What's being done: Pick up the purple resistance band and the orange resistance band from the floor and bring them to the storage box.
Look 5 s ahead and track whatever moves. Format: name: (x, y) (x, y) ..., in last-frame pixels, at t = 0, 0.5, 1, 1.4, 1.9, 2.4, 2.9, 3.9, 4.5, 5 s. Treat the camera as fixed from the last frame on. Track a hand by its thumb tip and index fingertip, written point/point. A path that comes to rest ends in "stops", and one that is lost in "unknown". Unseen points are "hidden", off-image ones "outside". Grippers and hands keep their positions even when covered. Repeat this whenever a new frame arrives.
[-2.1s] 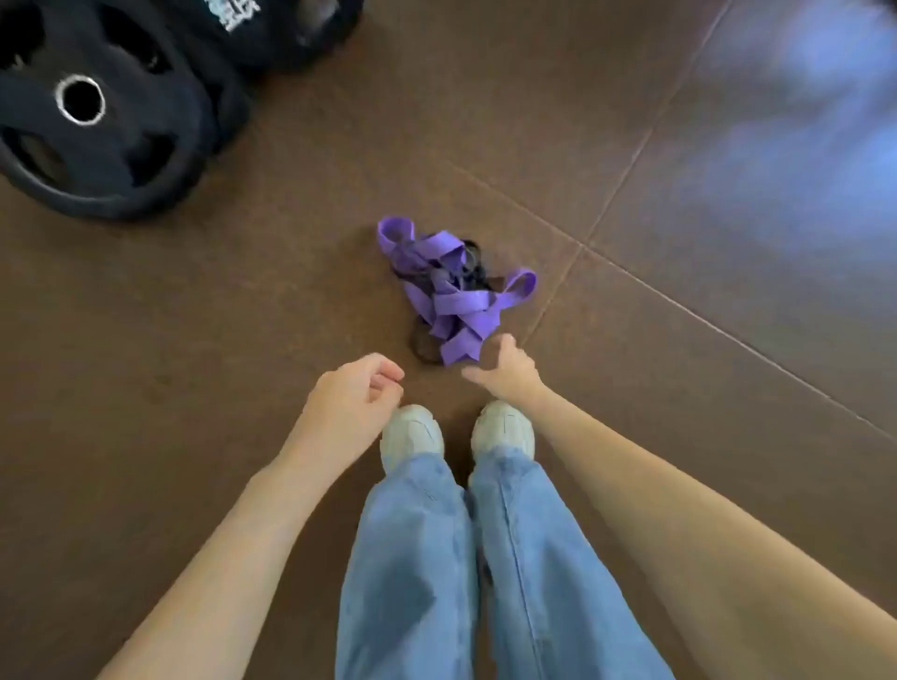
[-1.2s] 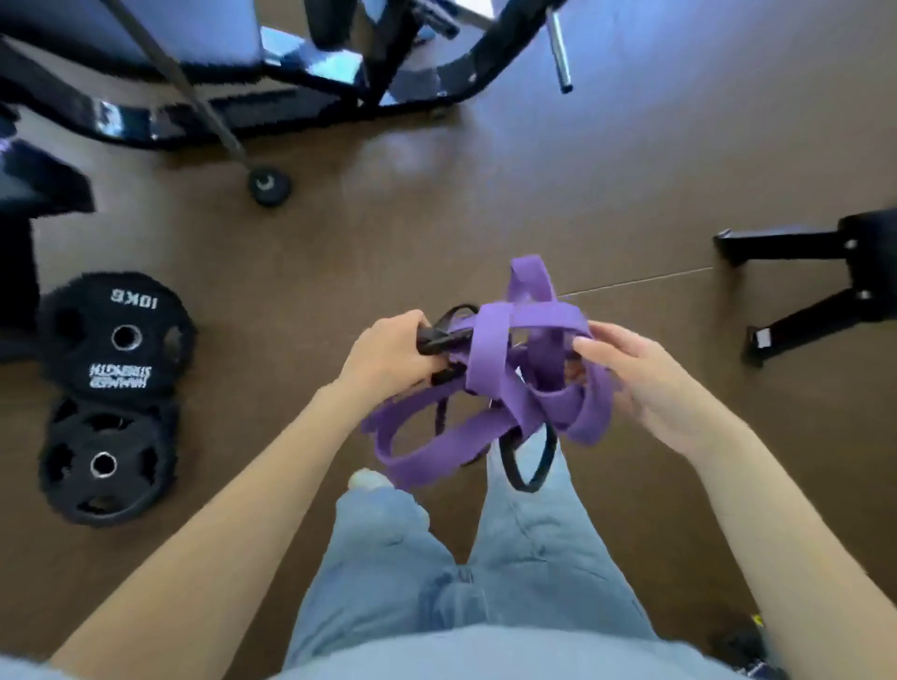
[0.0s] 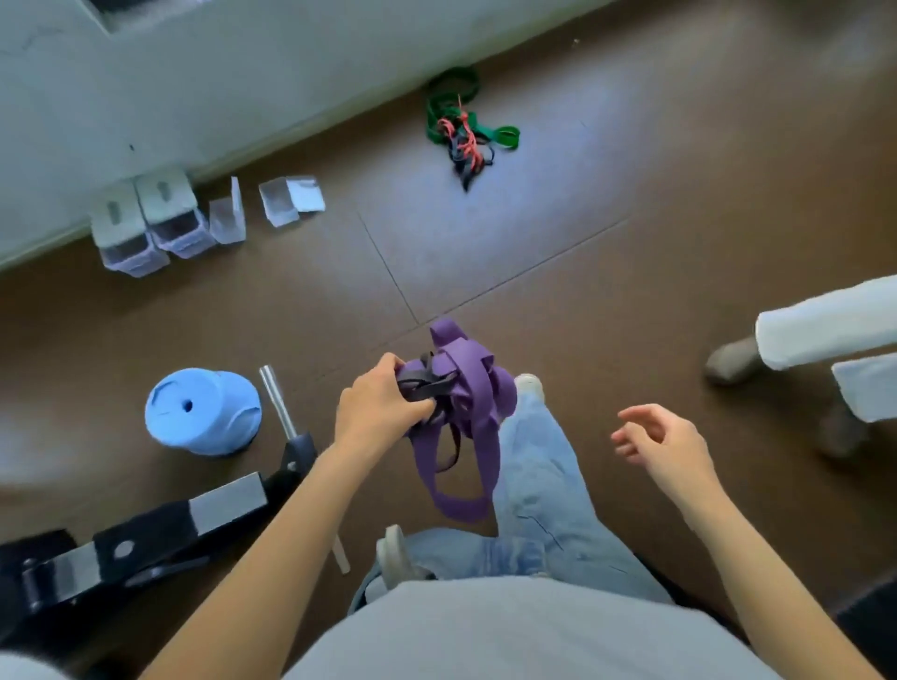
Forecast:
purple resistance band tangled with a black band: (457, 400) (428, 163) (407, 49) (421, 100) (423, 133) (425, 122) (402, 33) (107, 121) outside outside
bunch of orange, black and green resistance bands: (465, 133) (465, 133) (465, 133) (465, 133) (458, 136) (465, 156) (467, 69) (247, 98) (159, 165) (215, 264)
left hand: (429, 400)/(407, 378) (409, 130)/(388, 126) (397, 18)/outside (409, 91)/(404, 82) (415, 128)/(412, 117) (417, 119)/(412, 109) (394, 35)/(382, 24) (65, 109)/(40, 117) outside outside
right hand: (627, 426)/(615, 420) (543, 112)/(534, 112) (524, 42)/(515, 47) (460, 113)/(469, 115) (458, 129)/(462, 127) (455, 137)/(458, 127) outside (175, 7)/outside (4, 61)/(11, 47) (67, 173)/(89, 165)

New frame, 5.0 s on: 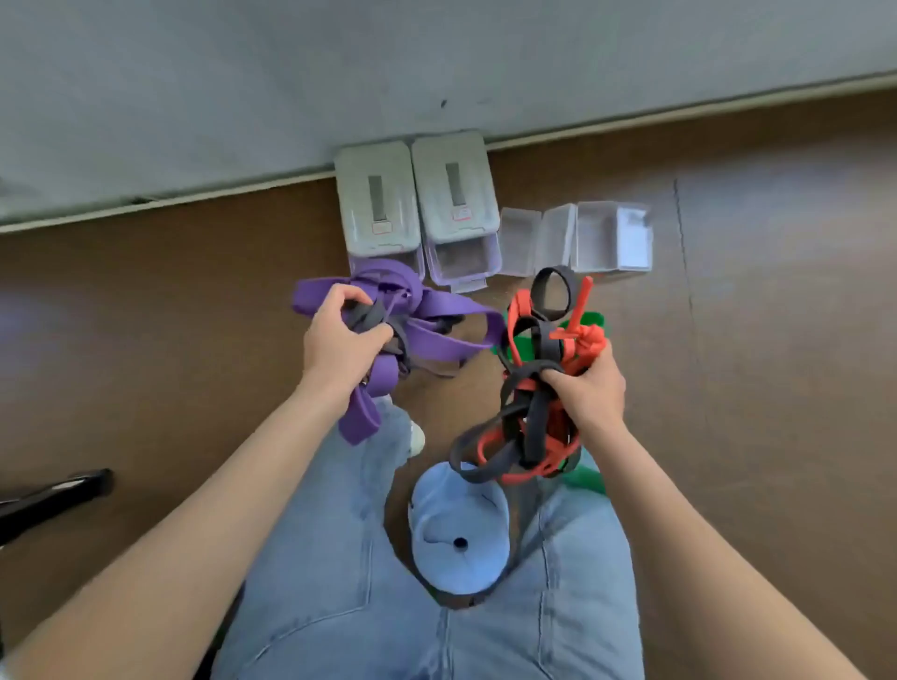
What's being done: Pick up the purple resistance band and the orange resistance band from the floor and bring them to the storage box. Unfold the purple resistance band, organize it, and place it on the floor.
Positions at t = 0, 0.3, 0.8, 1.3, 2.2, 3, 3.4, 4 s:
purple resistance band tangled with a black band: (392, 329) (431, 330) (444, 337) (460, 354) (479, 404) (445, 391) (467, 403) (463, 417)
bunch of orange, black and green resistance bands: (544, 379) (565, 337) (563, 330) stops
left hand: (387, 327)/(374, 303) (427, 330)/(428, 311) (440, 337)/(447, 322) (429, 322)/(433, 318) (421, 362)/(419, 344) (428, 349)/(429, 362) (432, 381)/(429, 351) (464, 386)/(469, 385)
right hand: (540, 365)/(570, 346) (531, 343)/(550, 338) (452, 315)/(456, 323) (455, 316)/(453, 327) (493, 355)/(493, 379) (479, 370)/(475, 369) (496, 367)/(481, 376) (469, 400)/(469, 357)

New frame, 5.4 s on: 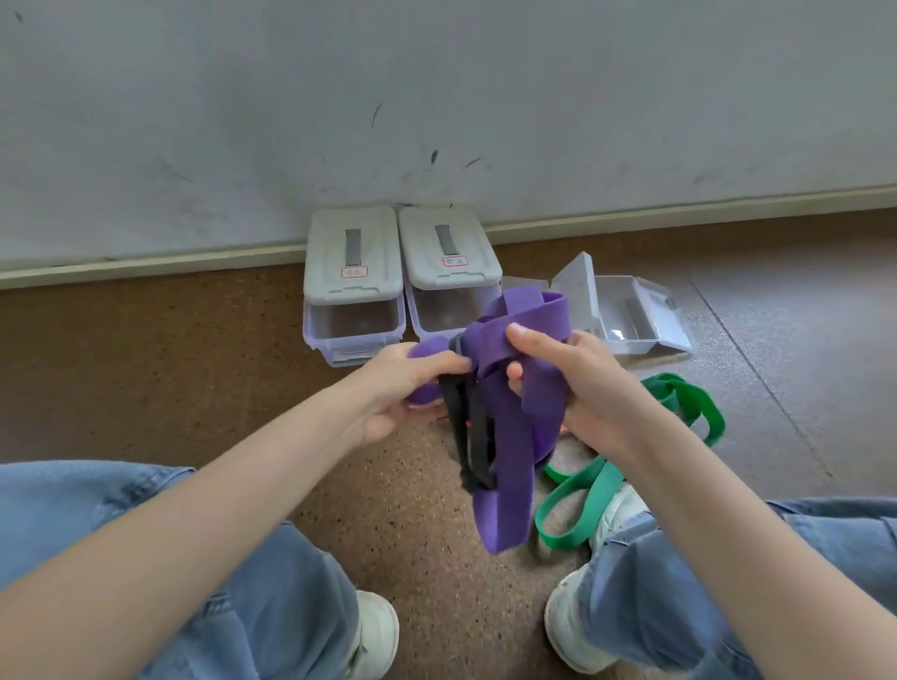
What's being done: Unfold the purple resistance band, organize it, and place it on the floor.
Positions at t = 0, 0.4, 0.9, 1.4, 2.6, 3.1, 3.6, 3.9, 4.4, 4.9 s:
purple resistance band tangled with a black band: (502, 400) (453, 386) (463, 412) (453, 419) (461, 415) (463, 406) (468, 401) (473, 407) (450, 386) (464, 422)
left hand: (474, 372)/(468, 356) (414, 344)/(438, 294) (458, 304)/(449, 291) (400, 302)/(396, 278) (473, 308)/(468, 317) (370, 239)/(395, 263) (392, 331)/(364, 262) (475, 353)/(474, 321) (413, 221)/(415, 241) (491, 347)/(471, 332)
right hand: (507, 330)/(505, 339) (526, 359)/(562, 337) (473, 377)/(466, 359) (528, 346)/(538, 334) (471, 349)/(465, 335) (465, 381)/(478, 330) (508, 303)/(508, 300) (518, 266)/(514, 276) (606, 205)/(583, 263) (556, 276)/(554, 313)

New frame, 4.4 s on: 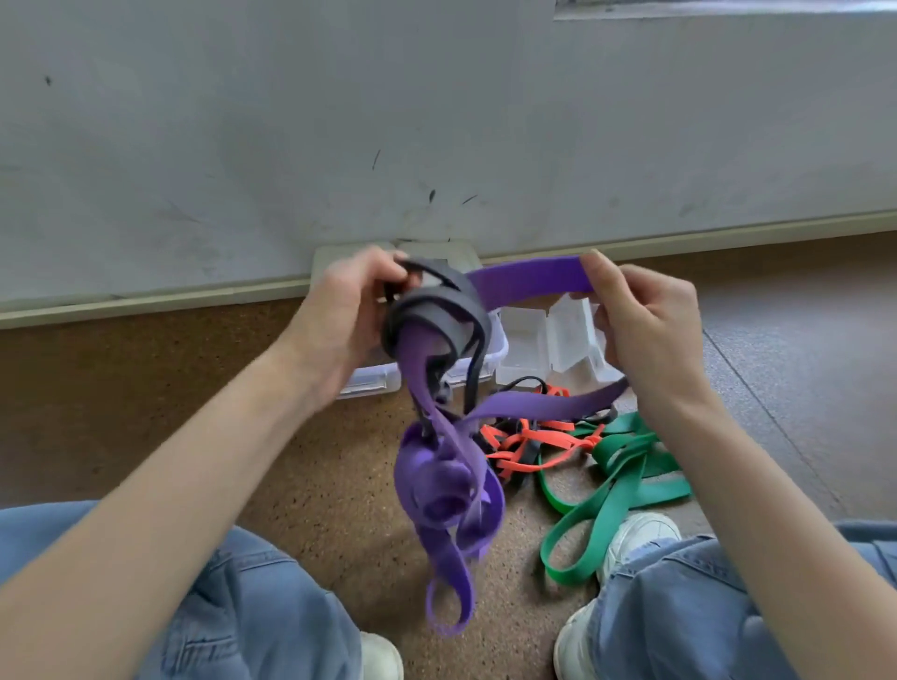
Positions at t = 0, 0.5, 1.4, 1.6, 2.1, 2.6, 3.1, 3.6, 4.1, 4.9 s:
purple resistance band tangled with a black band: (451, 421) (466, 455) (429, 526) (422, 497) (443, 548) (417, 515) (424, 476) (445, 488) (439, 412) (494, 471)
left hand: (414, 266)/(415, 285) (489, 383)/(470, 368) (482, 469)/(501, 451) (457, 311)/(463, 337) (515, 473)/(524, 487) (448, 318)/(472, 329) (467, 281)/(484, 305) (475, 365)/(473, 361) (385, 272)/(382, 287) (514, 443)/(515, 415)
right hand: (593, 247)/(575, 300) (550, 311)/(550, 346) (497, 312)/(501, 317) (539, 322)/(529, 282) (543, 281)/(519, 299) (474, 337)/(469, 370) (429, 450)/(426, 424) (422, 419)/(460, 384) (529, 363)/(532, 376) (471, 334)/(472, 360)

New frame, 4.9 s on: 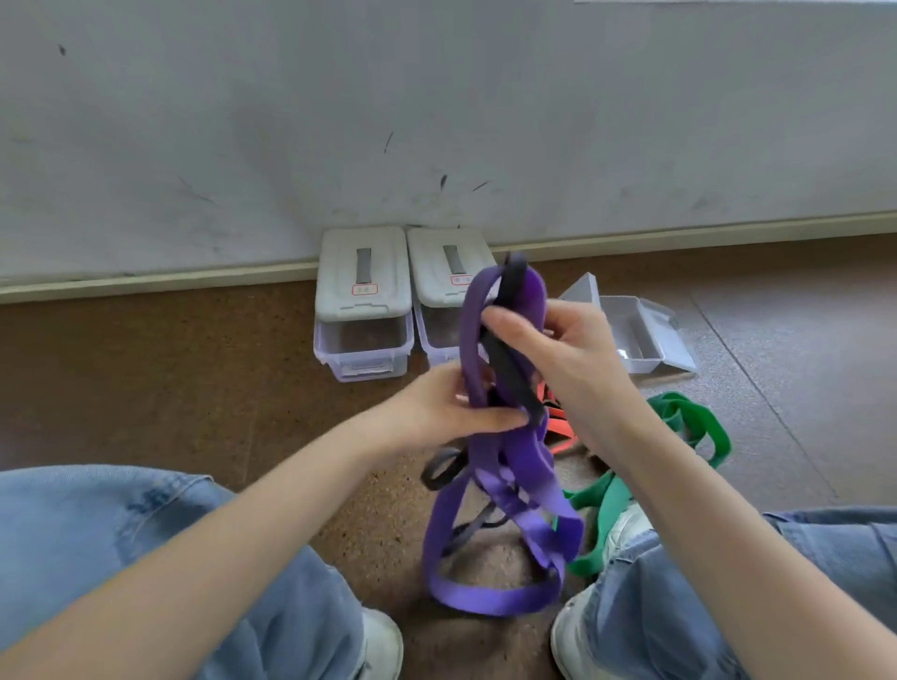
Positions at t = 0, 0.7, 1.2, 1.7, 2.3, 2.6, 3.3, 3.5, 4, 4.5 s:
purple resistance band tangled with a black band: (505, 449) (445, 369) (496, 397) (415, 426) (468, 382) (472, 396) (471, 402) (499, 432) (447, 360) (445, 384)
left hand: (524, 422)/(525, 396) (422, 270)/(423, 289) (513, 399)/(507, 355) (444, 353)/(414, 367) (370, 302)/(374, 328) (415, 305)/(429, 334) (388, 323)/(346, 355) (485, 398)/(467, 336) (387, 256)/(387, 233) (421, 243)/(410, 231)
right hand: (486, 312)/(487, 337) (498, 375)/(490, 357) (516, 303)/(511, 296) (506, 357)/(527, 337) (585, 331)/(574, 334) (537, 366)/(545, 365) (495, 380)/(493, 344) (489, 382)/(493, 358) (565, 360)/(551, 341) (498, 373)/(491, 366)

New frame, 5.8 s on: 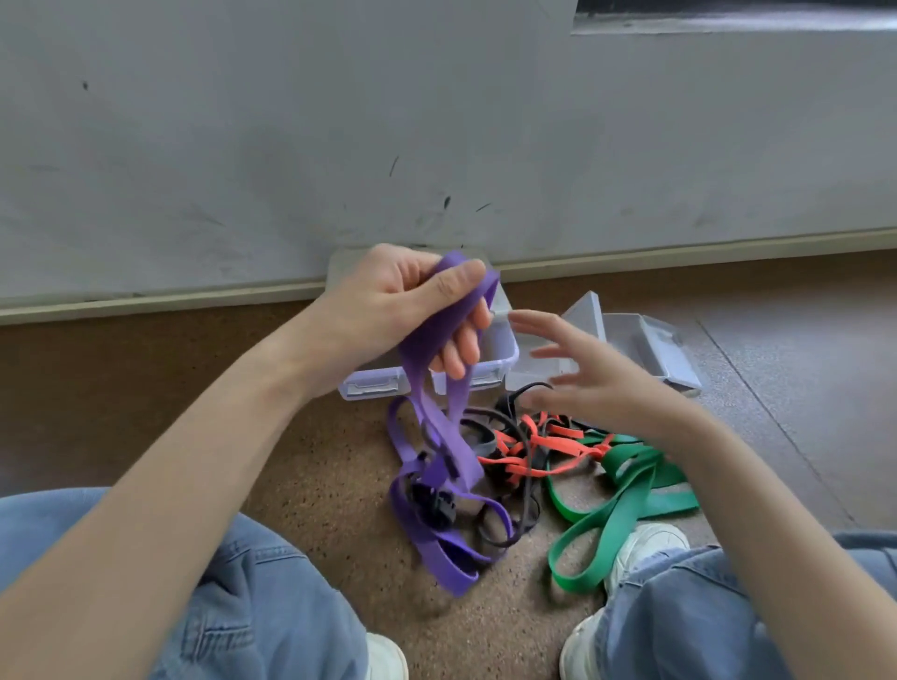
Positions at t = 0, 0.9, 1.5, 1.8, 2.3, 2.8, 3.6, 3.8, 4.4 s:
purple resistance band tangled with a black band: (446, 449) (456, 447) (486, 445) (462, 406) (505, 422) (468, 443) (518, 455) (509, 454) (483, 458)
left hand: (488, 268)/(490, 326) (473, 325)/(471, 324) (518, 435)/(517, 423) (472, 285)/(484, 289) (457, 405)/(470, 409) (461, 365)/(455, 368) (460, 392)/(455, 375) (500, 421)/(512, 373) (513, 424)/(504, 388)
right hand: (516, 397)/(502, 316) (550, 345)/(552, 320) (527, 307)/(517, 328) (466, 402)/(463, 385) (514, 341)/(513, 359) (465, 409)/(479, 386) (552, 334)/(544, 349) (563, 300)/(540, 321) (535, 304)/(510, 306)

